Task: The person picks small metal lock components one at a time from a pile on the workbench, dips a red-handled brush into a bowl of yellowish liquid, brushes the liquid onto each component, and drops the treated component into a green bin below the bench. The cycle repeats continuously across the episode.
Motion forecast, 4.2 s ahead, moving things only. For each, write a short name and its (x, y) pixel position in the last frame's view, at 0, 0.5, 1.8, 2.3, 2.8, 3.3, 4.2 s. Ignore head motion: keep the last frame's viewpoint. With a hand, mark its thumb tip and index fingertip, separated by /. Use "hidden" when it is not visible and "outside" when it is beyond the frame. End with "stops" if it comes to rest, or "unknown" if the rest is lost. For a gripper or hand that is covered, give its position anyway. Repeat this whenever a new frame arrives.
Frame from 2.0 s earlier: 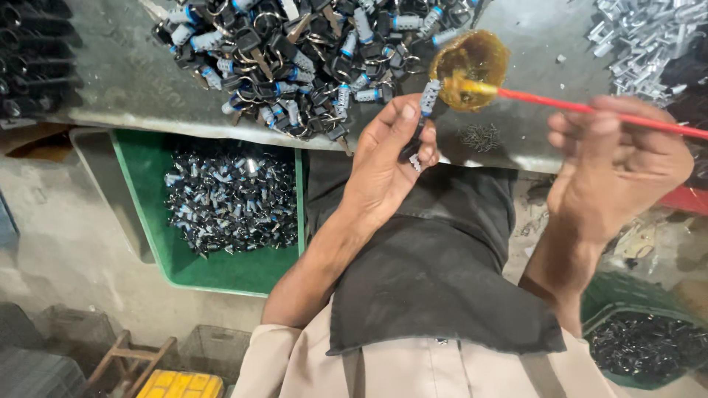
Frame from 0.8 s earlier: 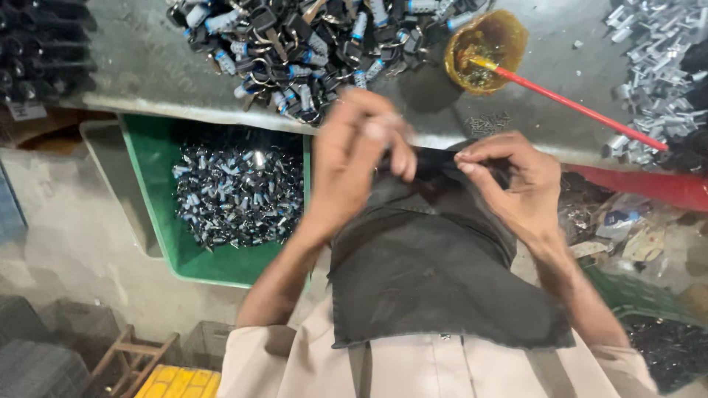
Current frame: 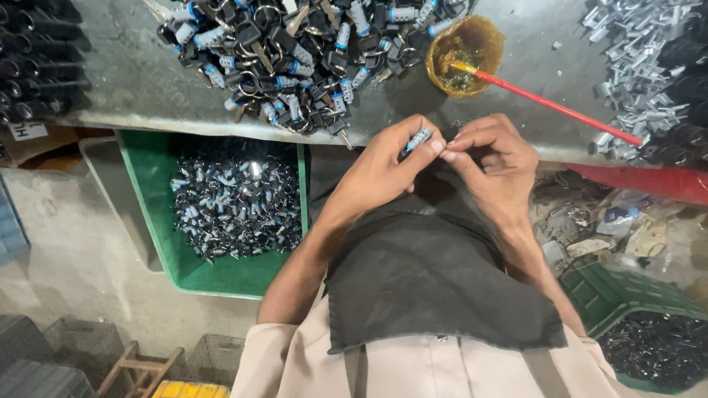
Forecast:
lock cylinder with keys: (417, 140) (421, 149) (416, 152) (425, 134) (411, 136) (369, 134) (412, 155)
left hand: (439, 144)/(434, 149) (432, 158)/(425, 173) (431, 154)/(428, 155) (435, 134)/(424, 137) (418, 143)/(429, 117) (375, 144)/(381, 124) (407, 168)/(414, 150)
right hand: (447, 152)/(457, 145) (444, 171)/(439, 172) (441, 164)/(452, 155) (451, 142)/(455, 135) (451, 151)/(461, 145) (454, 152)/(452, 133) (424, 166)/(434, 160)

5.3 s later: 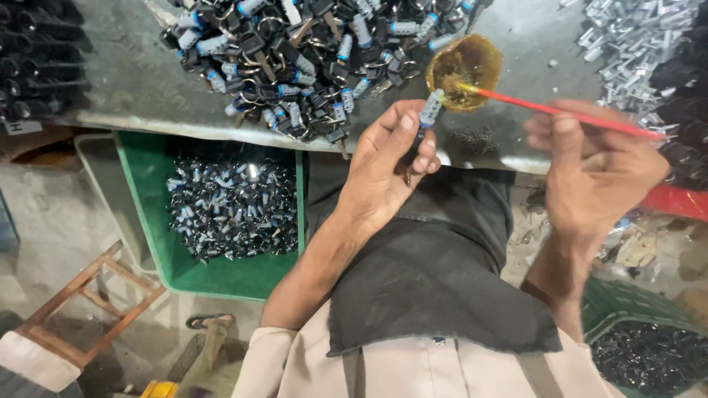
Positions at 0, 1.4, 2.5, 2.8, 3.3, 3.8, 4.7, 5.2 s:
red-handled brush: (559, 112) (565, 119) (586, 124) (565, 109) (560, 117) stops
lock cylinder with keys: hidden (411, 161) (435, 102) (428, 119) hidden hidden hidden hidden
lock cylinder with keys: hidden (426, 32) (426, 32) (426, 32) (426, 32) (354, 48) (420, 167) (422, 173)
left hand: (401, 124)/(421, 117) (407, 173)/(417, 154) (410, 110)/(424, 108) (398, 125)/(417, 118) (361, 107)/(350, 94) (358, 58)/(349, 50) (417, 181)/(430, 158) (417, 184)/(433, 161)
right hand: (560, 120)/(554, 118) (428, 174)/(439, 166) (604, 123)/(598, 121) (548, 122)/(547, 110) (449, 167)/(449, 144) (438, 171)/(442, 159) (431, 177)/(442, 171) (435, 185)/(446, 180)

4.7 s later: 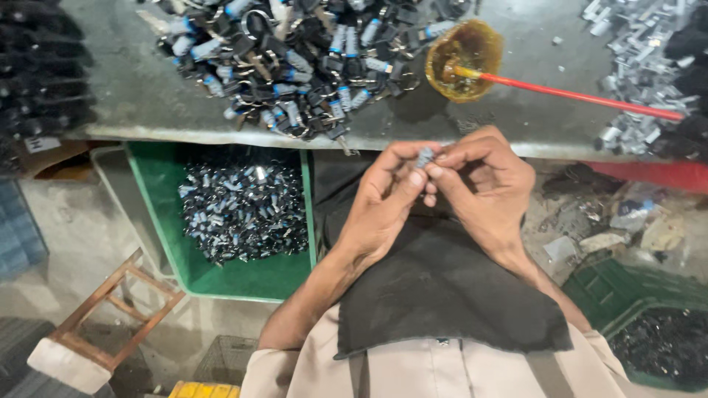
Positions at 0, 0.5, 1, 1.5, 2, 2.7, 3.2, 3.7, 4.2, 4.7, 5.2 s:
red-handled brush: (566, 95) (566, 95) (566, 95) (566, 95) (566, 95) (566, 95) (566, 95) (584, 88) (592, 85) (561, 104) (561, 104)
lock cylinder with keys: (424, 158) (426, 164) (426, 169) (422, 173) (424, 183) (425, 184) (427, 191) (435, 112) (437, 112) hidden hidden
lock cylinder with keys: (360, 98) (360, 98) (360, 98) (360, 98) (360, 98) (360, 98) (360, 98) (360, 98) (360, 98) (360, 98) (359, 127)
left hand: (421, 173)/(433, 149) (421, 176)/(437, 151) (416, 176)/(438, 153) (419, 183)/(433, 162) (413, 188)/(437, 175) (417, 191)/(437, 175) (412, 192)/(438, 177) (422, 127)/(425, 116) (413, 125)/(428, 122) (287, 181)/(280, 171) (363, 134)/(350, 123)
right hand: (436, 167)/(446, 161) (440, 176)/(451, 170) (434, 176)/(450, 166) (435, 183)/(447, 176) (424, 193)/(454, 175) (426, 196)/(452, 193) (439, 195)/(474, 153) (582, 88)/(586, 82) (593, 91)/(588, 83) (449, 155)/(450, 123) (450, 169)/(451, 161)

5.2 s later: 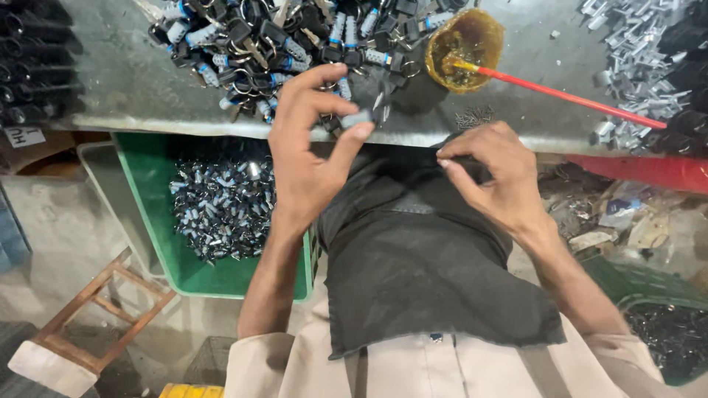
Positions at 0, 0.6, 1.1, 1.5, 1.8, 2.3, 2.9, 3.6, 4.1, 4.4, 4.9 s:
red-handled brush: (560, 95) (560, 95) (560, 95) (588, 95) (596, 79) (561, 76) (561, 76) (561, 76) (561, 76) (561, 76) (594, 96)
lock cylinder with keys: (357, 118) (430, 162) (427, 170) (428, 86) (434, 94) hidden hidden hidden hidden hidden hidden
lock cylinder with keys: (377, 56) (377, 56) (377, 56) (377, 56) (377, 56) (377, 56) (387, 69) (415, 149) (418, 157) (409, 159) (424, 77)
left hand: (361, 125)/(349, 114) (422, 172)/(432, 154) (411, 177)/(427, 158) (405, 100)/(425, 92) (409, 105)/(433, 99) (287, 205)/(286, 193) (372, 75)/(371, 59) (405, 159)/(415, 140) (404, 163)/(422, 150) (402, 170)/(416, 146) (405, 90)/(422, 85)
right hand: (447, 163)/(448, 155) (438, 174)/(451, 167) (472, 167)/(499, 125) (588, 96)/(590, 93) (617, 79)/(608, 71) (465, 154)/(466, 128) (438, 156)/(432, 135) (427, 160)/(437, 150) (427, 166)/(439, 155) (480, 139)/(509, 97) (612, 93)/(607, 86)

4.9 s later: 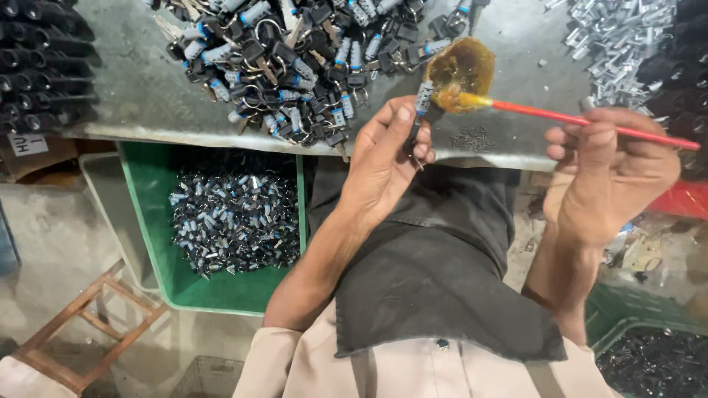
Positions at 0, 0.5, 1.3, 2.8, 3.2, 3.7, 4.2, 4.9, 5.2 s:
red-handled brush: (577, 121) (550, 112) (550, 112) (550, 112) (550, 112) (550, 112) (564, 125) (557, 111) (557, 111)
lock cylinder with keys: (423, 99) (351, 170) hidden hidden hidden hidden hidden hidden hidden
lock cylinder with keys: hidden hidden hidden (401, 168) (418, 171) (420, 165) (425, 111) hidden hidden
left hand: (405, 111)/(420, 107) (341, 173)/(359, 153) (381, 62)/(364, 48) (395, 174)/(414, 156) (408, 184)/(414, 166) (401, 178)/(412, 160) (399, 119)/(417, 116) (325, 169)/(317, 142) (397, 94)/(386, 84)
right hand: (594, 119)/(589, 112) (496, 148)/(500, 127) (438, 171)/(440, 141) (430, 183)/(444, 176) (427, 184)/(439, 175) (505, 147)/(541, 116) (596, 131)/(588, 126) (463, 176)/(460, 148) (455, 179)/(455, 155)

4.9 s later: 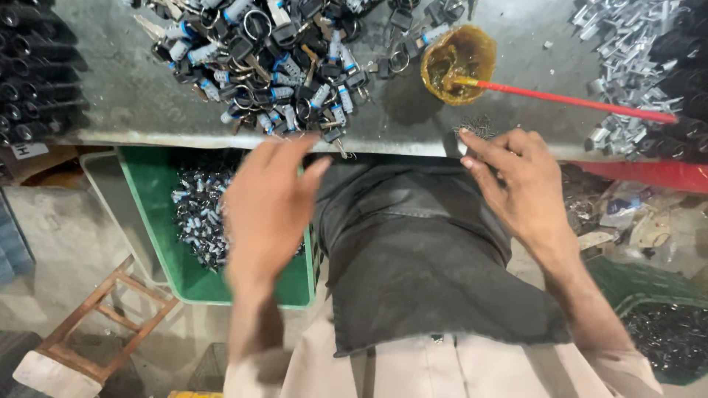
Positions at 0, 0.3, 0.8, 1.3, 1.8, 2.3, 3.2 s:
red-handled brush: (564, 99) (564, 99) (564, 99) (564, 99) (564, 99) (564, 99) (582, 104)
lock cylinder with keys: hidden hidden (406, 144) (412, 179) (411, 189) (407, 180) (425, 99)
left hand: (322, 165)/(312, 137) (393, 82)/(381, 72) (376, 133)/(370, 131) (396, 195)/(395, 178) (410, 204)/(411, 182) (399, 190)/(410, 174) (408, 111)/(423, 105)
right hand: (464, 165)/(461, 136) (457, 167)/(456, 143) (458, 163)/(461, 157) (432, 178)/(437, 169) (432, 195)/(441, 186) (419, 193)/(429, 184) (593, 95)/(593, 97)

